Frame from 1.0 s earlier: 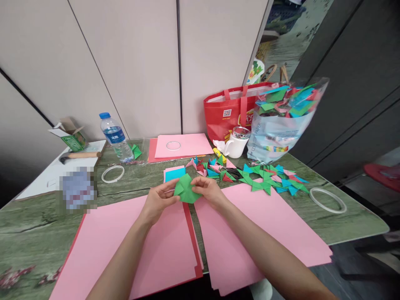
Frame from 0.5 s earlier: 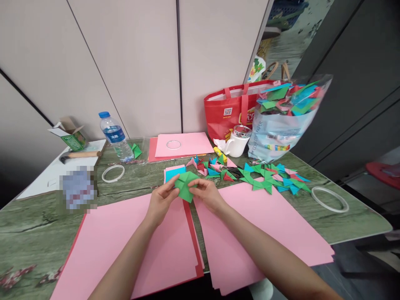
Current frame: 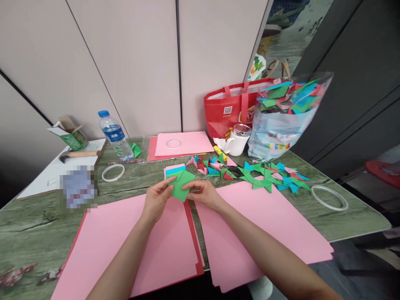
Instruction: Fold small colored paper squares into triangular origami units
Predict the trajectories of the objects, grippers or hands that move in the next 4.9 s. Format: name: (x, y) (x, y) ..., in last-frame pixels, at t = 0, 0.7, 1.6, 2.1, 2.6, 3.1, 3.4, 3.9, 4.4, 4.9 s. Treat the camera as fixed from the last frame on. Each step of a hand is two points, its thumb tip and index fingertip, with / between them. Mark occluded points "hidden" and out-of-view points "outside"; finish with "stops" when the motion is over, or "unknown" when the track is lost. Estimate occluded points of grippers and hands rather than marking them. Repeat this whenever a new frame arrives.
left hand: (176, 186)/(175, 177) (182, 191)/(181, 179) (184, 193)/(180, 179) (184, 194)/(181, 179) (184, 194)/(182, 180) (181, 194)/(180, 180) (181, 194)/(180, 180) (176, 186)/(173, 174) (177, 187)/(177, 179) (180, 192)/(179, 177)
right hand: (186, 197)/(182, 190) (185, 193)/(194, 188) (184, 191)/(196, 187) (187, 191)/(187, 183) (184, 198)/(183, 184) (188, 193)/(184, 189) (189, 188)/(187, 179) (188, 190)/(185, 186) (189, 192)/(182, 187) (185, 204)/(184, 191)

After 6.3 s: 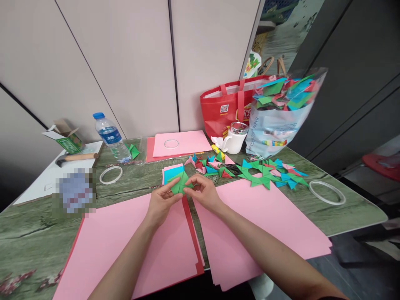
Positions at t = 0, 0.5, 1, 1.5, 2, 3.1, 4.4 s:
green origami paper: (181, 184) (181, 185) (181, 185) (178, 185) (179, 184) (183, 199) (181, 188)
left hand: (184, 195)/(178, 177) (183, 195)/(178, 177) (183, 195)/(179, 179) (181, 194)/(178, 179) (183, 194)/(177, 175) (181, 194)/(184, 195) (178, 188)/(181, 186)

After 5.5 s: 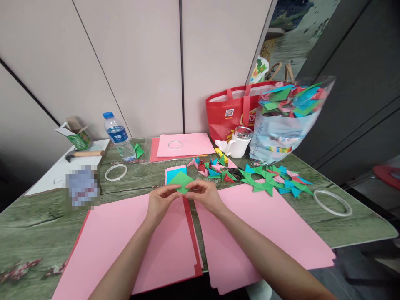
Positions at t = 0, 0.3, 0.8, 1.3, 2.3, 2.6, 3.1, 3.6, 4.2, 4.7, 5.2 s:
green origami paper: (181, 181) (182, 180) (183, 180) (185, 181) (184, 188) (181, 186) (181, 187) (183, 188) (182, 187) (184, 191) (183, 194)
right hand: (186, 196)/(186, 189) (186, 192)/(187, 191) (187, 189)/(190, 191) (187, 190)/(197, 183) (184, 195)/(186, 192) (185, 196)/(185, 189) (186, 196)/(186, 183) (185, 198)/(183, 187) (185, 192)/(183, 189) (186, 193)/(185, 184) (187, 192)/(185, 189)

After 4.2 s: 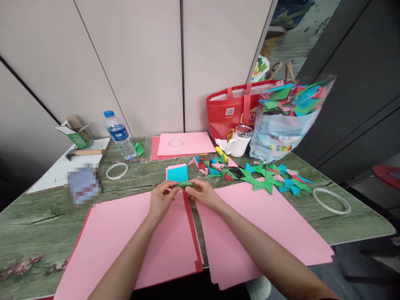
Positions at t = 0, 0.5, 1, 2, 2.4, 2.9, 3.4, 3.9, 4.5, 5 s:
green origami paper: (182, 185) (185, 189) (184, 192) (188, 191) (188, 192) (186, 188) (184, 184) (185, 186) (186, 187) (183, 185)
left hand: (180, 187)/(180, 186) (183, 187)/(181, 185) (183, 188)/(184, 183) (190, 195)/(190, 193) (190, 195)/(192, 198) (186, 190)/(188, 192) (184, 189)/(181, 188) (187, 190)/(184, 190) (188, 194)/(187, 198) (184, 189)/(183, 193)

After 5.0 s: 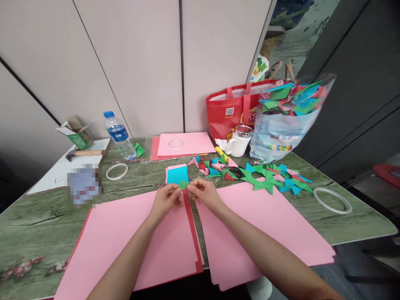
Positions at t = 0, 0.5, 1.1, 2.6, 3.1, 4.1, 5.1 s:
green origami paper: (183, 185) (187, 188) (214, 173) stops
blue paper square: (177, 175) (178, 175) (176, 174) (183, 183) (186, 193) (186, 187) (190, 182)
left hand: (184, 189)/(182, 193) (179, 189)/(180, 186) (173, 191)/(178, 184) (181, 189)/(175, 174) (178, 187)/(178, 186) (171, 192)/(179, 181) (173, 183)/(176, 177)
right hand: (188, 187)/(189, 189) (190, 188)/(191, 194) (195, 179)/(196, 166) (186, 190)/(189, 189) (186, 195)/(185, 189) (188, 190)/(188, 175) (190, 185)/(190, 176)

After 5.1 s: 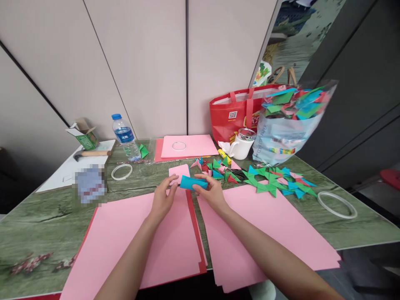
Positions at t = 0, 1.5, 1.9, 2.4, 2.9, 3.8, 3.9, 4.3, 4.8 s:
left hand: (177, 183)/(180, 178) (186, 189)/(185, 185) (186, 189)/(184, 186) (185, 189)/(184, 186) (186, 189)/(184, 186) (187, 192)/(184, 185) (188, 192)/(186, 180) (186, 191)/(188, 185) (186, 191)/(188, 186)
right hand: (194, 186)/(194, 177) (191, 191)/(191, 186) (191, 190)/(194, 186) (191, 190)/(195, 187) (192, 190)/(193, 187) (191, 191)/(193, 187) (191, 191)/(193, 186) (193, 187)/(194, 184) (194, 186)/(197, 181)

